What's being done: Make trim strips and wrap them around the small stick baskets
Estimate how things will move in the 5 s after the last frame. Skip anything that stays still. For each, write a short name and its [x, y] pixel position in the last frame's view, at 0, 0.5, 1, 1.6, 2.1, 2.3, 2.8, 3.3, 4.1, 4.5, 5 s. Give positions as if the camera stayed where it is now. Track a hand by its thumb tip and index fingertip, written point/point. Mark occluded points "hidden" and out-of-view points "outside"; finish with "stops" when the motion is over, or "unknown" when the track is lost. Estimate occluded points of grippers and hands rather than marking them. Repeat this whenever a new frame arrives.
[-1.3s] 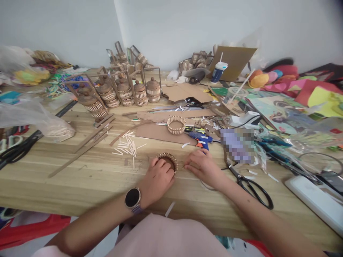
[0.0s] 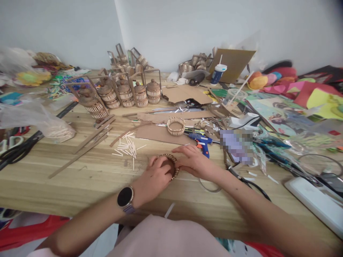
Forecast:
small round stick basket: [169, 166] [175, 182] [171, 158] stops
left hand: [172, 179]/[171, 179] [178, 186]/[172, 184] [174, 172]/[171, 174] [177, 170]/[177, 172] [178, 169]/[176, 172] [178, 169]/[179, 168] [178, 166]/[184, 159] [179, 167]/[176, 171] [178, 169]/[176, 171] [176, 168]/[174, 170] [170, 172]/[167, 173]
right hand: [179, 166]/[176, 168] [184, 180]/[186, 181] [184, 165]/[180, 159] [183, 167]/[182, 163] [184, 165]/[184, 161] [185, 165]/[184, 162] [187, 173]/[186, 169] [186, 163]/[186, 160] [182, 162]/[175, 164] [177, 163]/[174, 166] [178, 165]/[176, 168]

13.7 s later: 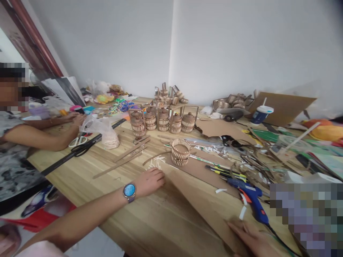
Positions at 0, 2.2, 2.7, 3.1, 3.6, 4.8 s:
wide cardboard piece: hidden hidden [211, 240] [197, 231] [195, 236] [211, 224]
narrow cardboard trim strip: [131, 151] [182, 116] [194, 217] [198, 219] [195, 221] [210, 227]
left hand: [162, 183]/[165, 183] [168, 146]/[170, 146] [155, 201]/[160, 202] [154, 202]/[159, 201] [152, 202]/[161, 203] [166, 209]/[168, 202]

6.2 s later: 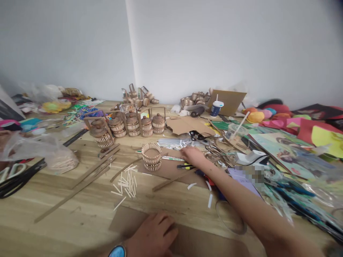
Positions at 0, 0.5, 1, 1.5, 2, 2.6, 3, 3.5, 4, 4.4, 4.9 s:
wide cardboard piece: [182, 237] [187, 236] [191, 240] [185, 239] [183, 238] [181, 225] [178, 226] [177, 230] [178, 221] [180, 220] [183, 221]
long flat ruler strip: [174, 144] [170, 142] [183, 150] [188, 220] [187, 240] [188, 231] [185, 232] [182, 233] [184, 225] [188, 223] [194, 225]
thin tape roll: [231, 216] [231, 216] [231, 216] [231, 216] [231, 216] [231, 216] [231, 216] [219, 210] [202, 178] [193, 160] [193, 160]
white paper scrap: outside outside outside outside outside outside outside outside outside outside [203, 207]
left hand: outside/[174, 233] [175, 256]/[176, 234] [178, 248]/[181, 231] [163, 242]/[167, 227] [155, 239]/[158, 225] [157, 228]/[160, 216] [151, 229]/[155, 217] [146, 234]/[152, 221] [154, 229]/[159, 217] [159, 228]/[162, 215] [165, 233]/[168, 221]
right hand: [181, 157]/[181, 152] [179, 149]/[180, 145] [206, 154]/[202, 156] [214, 218]/[207, 214] outside/[216, 235] [229, 244]/[218, 225] [234, 242]/[225, 225] [221, 220]/[222, 225] [198, 188]/[192, 182] outside [237, 214]/[228, 208]

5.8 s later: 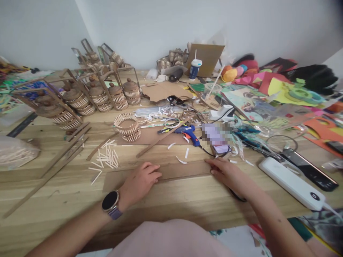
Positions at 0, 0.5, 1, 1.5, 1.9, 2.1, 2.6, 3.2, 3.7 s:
left hand: [156, 178]/[161, 177] [159, 178]/[164, 176] [159, 177]/[163, 177] [159, 176]/[162, 176] [159, 175]/[163, 176] [159, 175]/[162, 176] [154, 174]/[165, 175] [159, 174]/[164, 178] [166, 170]/[170, 177]

